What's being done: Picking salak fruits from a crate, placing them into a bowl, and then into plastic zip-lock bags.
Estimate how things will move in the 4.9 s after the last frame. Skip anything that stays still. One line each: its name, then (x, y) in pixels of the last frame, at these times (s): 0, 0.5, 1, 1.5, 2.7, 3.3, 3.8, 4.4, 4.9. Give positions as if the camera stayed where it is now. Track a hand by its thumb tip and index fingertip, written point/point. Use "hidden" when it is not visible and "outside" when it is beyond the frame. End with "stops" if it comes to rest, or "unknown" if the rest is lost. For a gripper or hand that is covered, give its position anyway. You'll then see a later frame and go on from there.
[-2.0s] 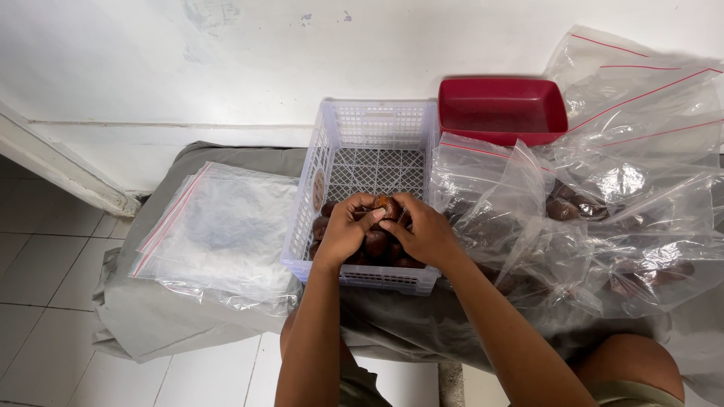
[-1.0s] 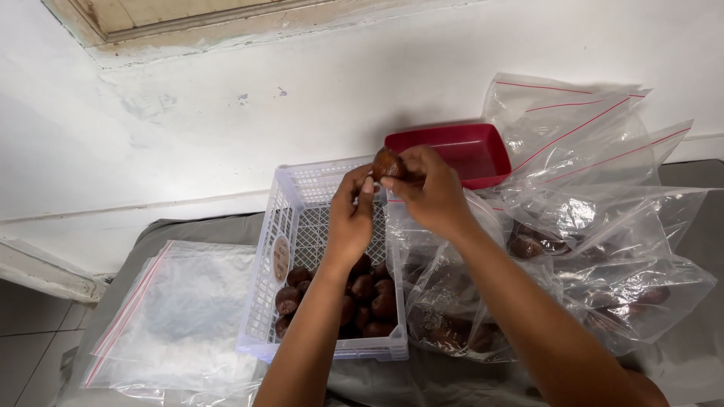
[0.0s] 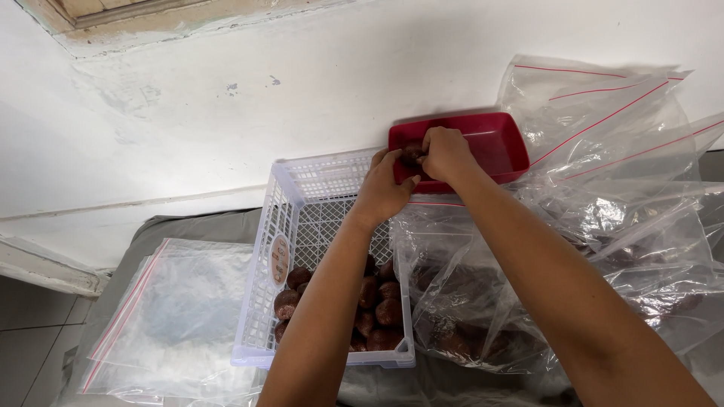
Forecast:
brown salak fruit: hidden hidden hidden hidden (318, 270) (322, 288) (316, 261) (307, 267) (308, 263)
left hand: (416, 178)/(401, 152) (418, 183)/(401, 156) (393, 174)/(389, 161) (300, 258)/(308, 245) (317, 282)/(312, 272) (323, 289)/(321, 276) (297, 268)/(304, 259) (292, 265)/(306, 271) (303, 271)/(308, 267)
right hand: (422, 156)/(424, 147) (427, 159)/(426, 151) (414, 156)/(409, 145) (311, 261)/(301, 240) (315, 296)/(318, 253) (313, 266)/(331, 235) (320, 275)/(313, 240) (307, 288)/(307, 253) (309, 283)/(311, 250)

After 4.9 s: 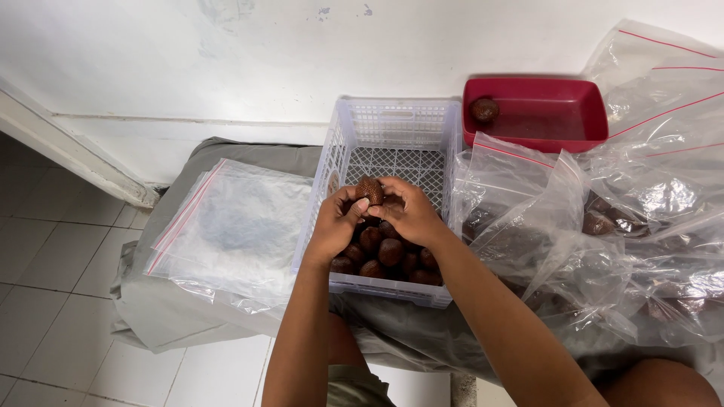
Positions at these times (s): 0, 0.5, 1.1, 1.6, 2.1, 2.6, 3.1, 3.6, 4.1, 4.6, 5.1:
brown salak fruit: (370, 191) (387, 148) (502, 114) (491, 125) stops
brown salak fruit: hidden hidden hidden hidden hidden hidden (387, 247) (385, 210) (380, 200) (382, 199) (389, 197)
left hand: (367, 196)/(370, 195) (368, 153)/(384, 143) (481, 151)/(475, 104) (478, 154)/(474, 125) (490, 132)/(486, 115) (370, 203)/(379, 198) (368, 222)/(374, 219) (389, 210)/(384, 203) (377, 204)/(383, 193) stops
right hand: (369, 208)/(373, 181) (387, 168)/(399, 135) (502, 127)/(513, 108) (497, 125)/(501, 117) (505, 106)/(504, 96) (392, 194)/(378, 184) (390, 270)/(383, 239) (394, 199)/(395, 202) (381, 214)/(386, 190) (385, 211)/(386, 194) (387, 207)/(393, 184)

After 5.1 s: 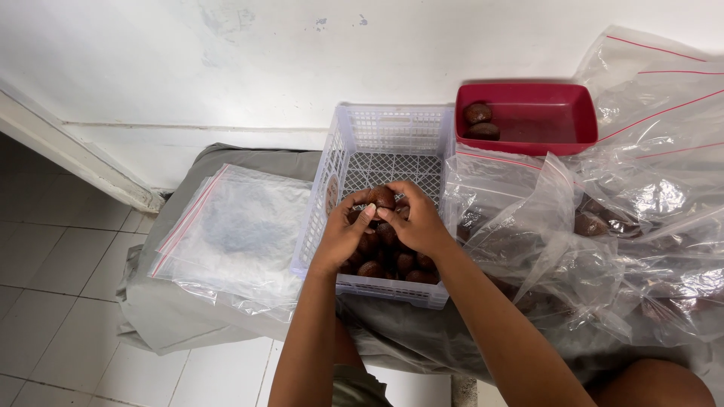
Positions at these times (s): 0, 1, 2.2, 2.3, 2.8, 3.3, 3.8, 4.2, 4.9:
brown salak fruit: (381, 199) (390, 174) (505, 103) (506, 102) (506, 105) stops
brown salak fruit: hidden hidden hidden hidden hidden (374, 225) (375, 225) (375, 207) (377, 204)
left hand: (373, 203)/(373, 193) (391, 183)/(382, 161) (494, 129)/(487, 108) (493, 124)/(489, 106) (440, 110)/(440, 102) (366, 225)/(364, 225) (374, 227)/(369, 227) (380, 211)/(366, 197) (370, 202)/(369, 196)
right hand: (379, 208)/(386, 187) (393, 186)/(397, 162) (512, 103)/(518, 95) (515, 104)/(519, 94) (460, 93)/(455, 86) (379, 239)/(370, 219) (375, 248)/(371, 214) (372, 224)/(379, 195) (370, 222)/(382, 195)

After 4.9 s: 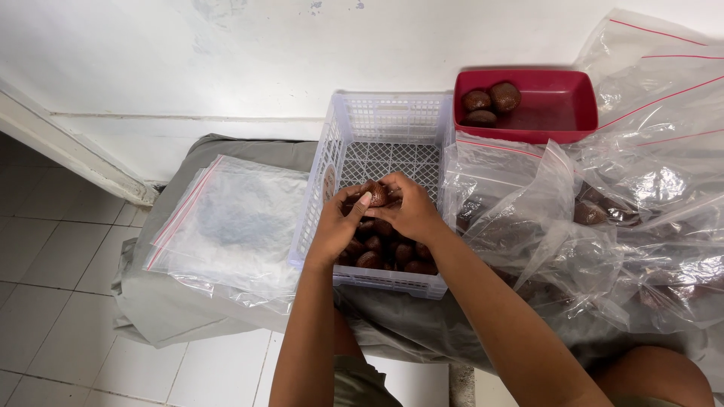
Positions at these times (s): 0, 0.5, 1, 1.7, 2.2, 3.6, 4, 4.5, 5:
brown salak fruit: (374, 194) (362, 206) (367, 193) (371, 193) (423, 125) (515, 119) stops
brown salak fruit: hidden hidden hidden hidden hidden hidden hidden (380, 220) (379, 200)
left hand: (368, 192)/(366, 187) (374, 198)/(368, 189) (368, 197)/(368, 188) (370, 196)/(373, 188) (414, 130)/(417, 119) (485, 104)/(486, 103) (374, 163)/(379, 163) (365, 228)/(375, 216) (371, 194)/(372, 185)
right hand: (367, 213)/(380, 185) (373, 216)/(373, 192) (370, 198)/(371, 189) (370, 201)/(375, 186) (418, 139)/(425, 117) (528, 93)/(528, 86) (392, 148)/(386, 146) (383, 239)/(385, 205) (383, 188)/(378, 186)

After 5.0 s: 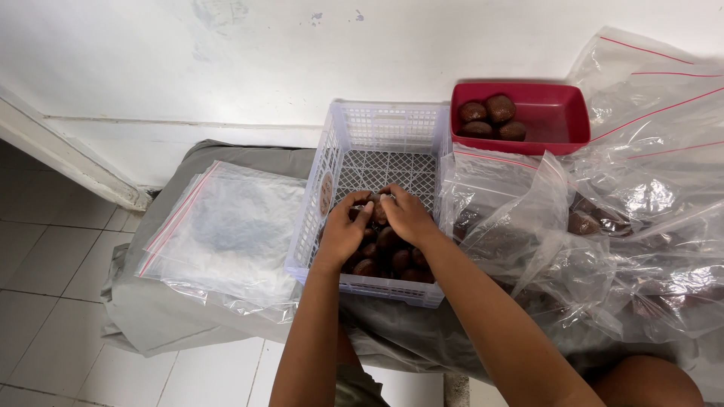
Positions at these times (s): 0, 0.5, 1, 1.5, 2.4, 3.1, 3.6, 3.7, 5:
brown salak fruit: (379, 208) (371, 197) (371, 197) (367, 191) (367, 194) (439, 124) (557, 72) (551, 83) (530, 105)
left hand: (372, 202)/(373, 193) (355, 194)/(369, 193) (380, 206)/(375, 195) (374, 201)/(372, 192) (362, 197)/(364, 187) (433, 134)/(425, 113) (546, 98)/(534, 87) (535, 111)/(526, 95) (374, 178)/(378, 174)
right hand: (383, 196)/(379, 195) (382, 188)/(372, 185) (377, 195)/(377, 201) (377, 198)/(377, 192) (366, 207)/(370, 188) (438, 140)/(445, 114) (560, 80)/(576, 65) (556, 91)/(569, 77) (391, 166)/(382, 158)

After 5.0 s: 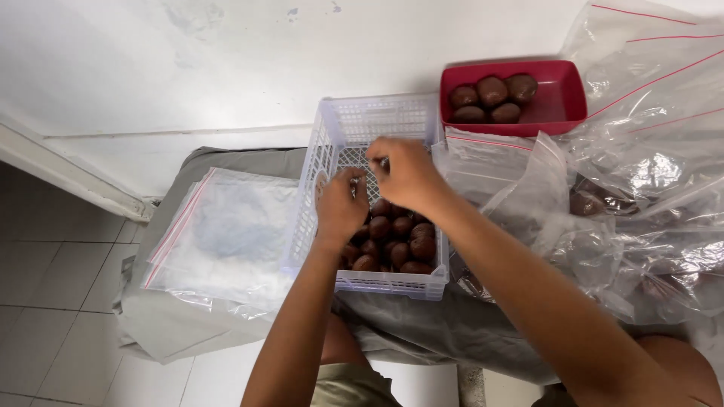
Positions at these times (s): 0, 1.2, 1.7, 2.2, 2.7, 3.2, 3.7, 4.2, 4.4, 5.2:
brown salak fruit: hidden (365, 189) (362, 187) (359, 189) (370, 177) (515, 67) (528, 102) (527, 106) hidden hidden
left hand: (362, 178)/(365, 173) (372, 195)/(366, 194) (363, 193)/(367, 194) (358, 191)/(362, 194) (360, 181)/(363, 182) (488, 76)/(482, 71) (525, 127)/(521, 113) (523, 127)/(526, 109) (504, 120)/(506, 105) (261, 245)/(257, 229)
right hand: (376, 165)/(366, 157) (373, 182)/(368, 185) (369, 185)/(367, 181) (368, 188)/(366, 179) (377, 178)/(374, 165) (512, 76)/(533, 55) (530, 109)/(539, 95) (536, 107)/(538, 105) (527, 90)/(524, 79) (251, 224)/(244, 216)

